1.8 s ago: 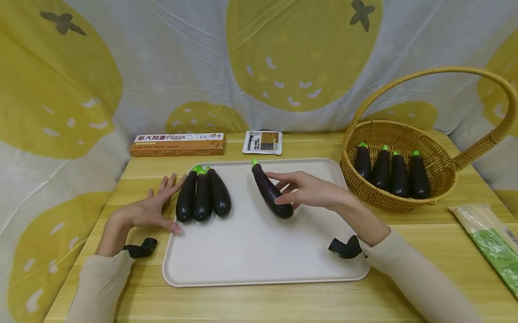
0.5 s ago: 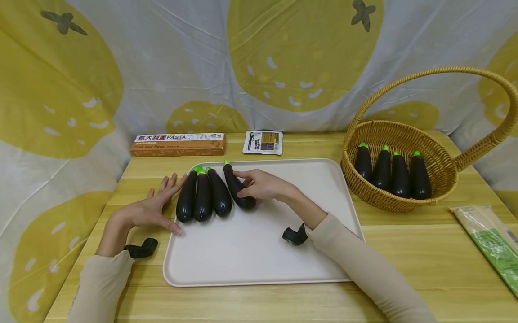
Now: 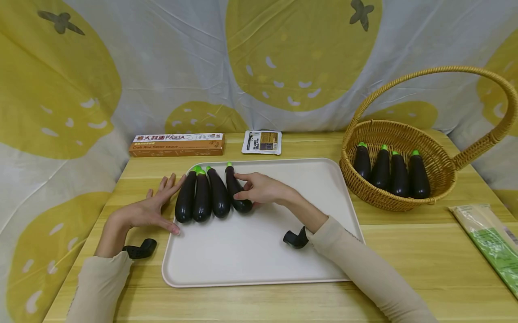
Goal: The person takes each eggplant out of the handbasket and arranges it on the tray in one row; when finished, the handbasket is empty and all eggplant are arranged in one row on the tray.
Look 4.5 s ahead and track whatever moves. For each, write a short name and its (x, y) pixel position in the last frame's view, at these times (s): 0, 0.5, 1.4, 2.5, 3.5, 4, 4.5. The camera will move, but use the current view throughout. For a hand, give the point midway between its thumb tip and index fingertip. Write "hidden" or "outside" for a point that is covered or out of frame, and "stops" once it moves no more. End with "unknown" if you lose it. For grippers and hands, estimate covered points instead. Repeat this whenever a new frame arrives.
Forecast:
right hand: (228, 186) (229, 186) (232, 184) (237, 180) (395, 149) (412, 157) (407, 158)

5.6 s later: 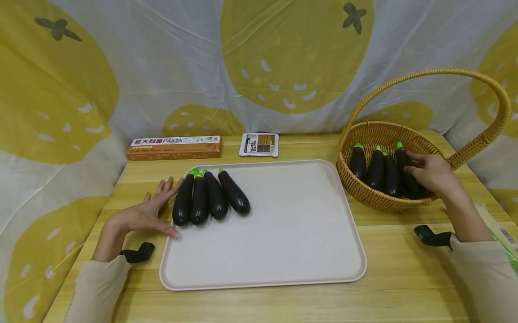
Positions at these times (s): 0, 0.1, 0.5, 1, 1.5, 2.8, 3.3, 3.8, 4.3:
dark purple eggplant: (406, 170) (406, 168) (408, 161) (378, 187) (304, 182) (252, 191) (252, 189) (250, 191) (251, 195)
right hand: (403, 158) (404, 155) (401, 147) (366, 172) (290, 170) (238, 181) (239, 178) (241, 180) (241, 187)

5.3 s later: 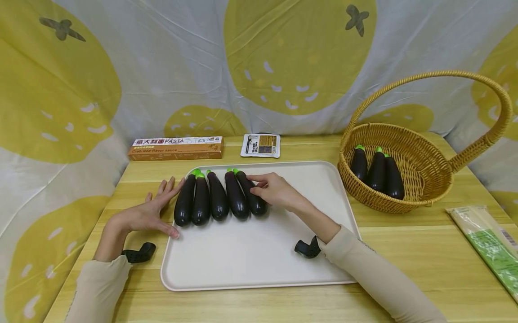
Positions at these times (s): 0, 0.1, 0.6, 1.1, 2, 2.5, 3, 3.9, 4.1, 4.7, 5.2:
dark purple eggplant: (393, 178) (393, 178) (393, 178) (393, 178) (393, 178) (393, 178) (393, 178) (394, 177) (394, 176) (398, 165) (378, 187)
right hand: (242, 184) (242, 184) (241, 184) (252, 178) (378, 155) (397, 163) (391, 168) (388, 169) (389, 167) (397, 153) (371, 173)

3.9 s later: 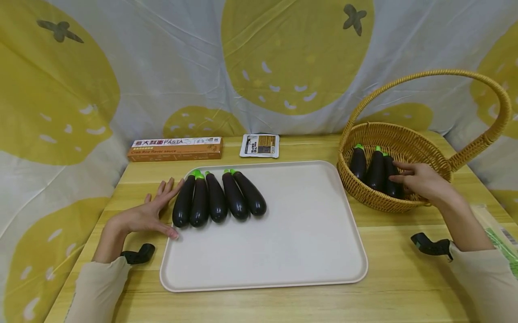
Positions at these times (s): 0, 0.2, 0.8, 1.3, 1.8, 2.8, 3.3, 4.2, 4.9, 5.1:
dark purple eggplant: (393, 177) (392, 176) (397, 165) (376, 187) (290, 187) (266, 192) stops
right hand: (387, 169) (388, 167) (396, 153) (370, 173) (283, 177) (255, 184) (254, 185) (260, 179) (337, 155) (372, 153)

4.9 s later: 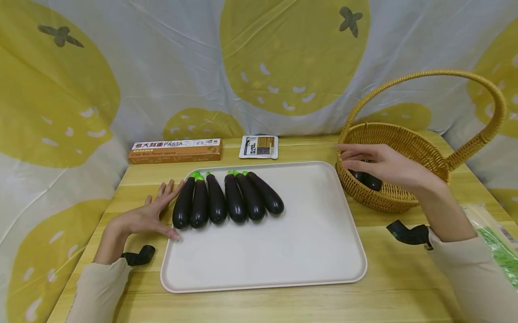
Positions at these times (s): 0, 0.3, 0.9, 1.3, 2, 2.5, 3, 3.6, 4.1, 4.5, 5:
dark purple eggplant: (373, 180) (373, 180) (373, 180) (373, 180) (372, 168) (372, 168) (386, 166) (343, 187) (290, 181) (281, 185) (279, 188)
right hand: (335, 156) (370, 153) (378, 164) (375, 164) (371, 165) (374, 164) (389, 160) (344, 178) (286, 175) (276, 181) (273, 182)

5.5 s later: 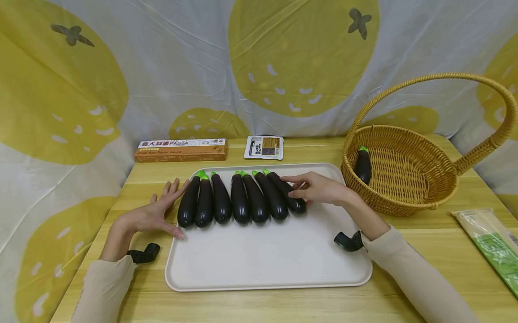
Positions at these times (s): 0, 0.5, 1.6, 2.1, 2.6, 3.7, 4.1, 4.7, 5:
dark purple eggplant: (363, 166) (363, 166) (363, 166) (363, 166) (363, 166) (363, 166) (364, 166) (374, 166) (384, 169)
right hand: (280, 186) (281, 185) (356, 161) (376, 159) (368, 159) (362, 161) (363, 162) (375, 160) (386, 164)

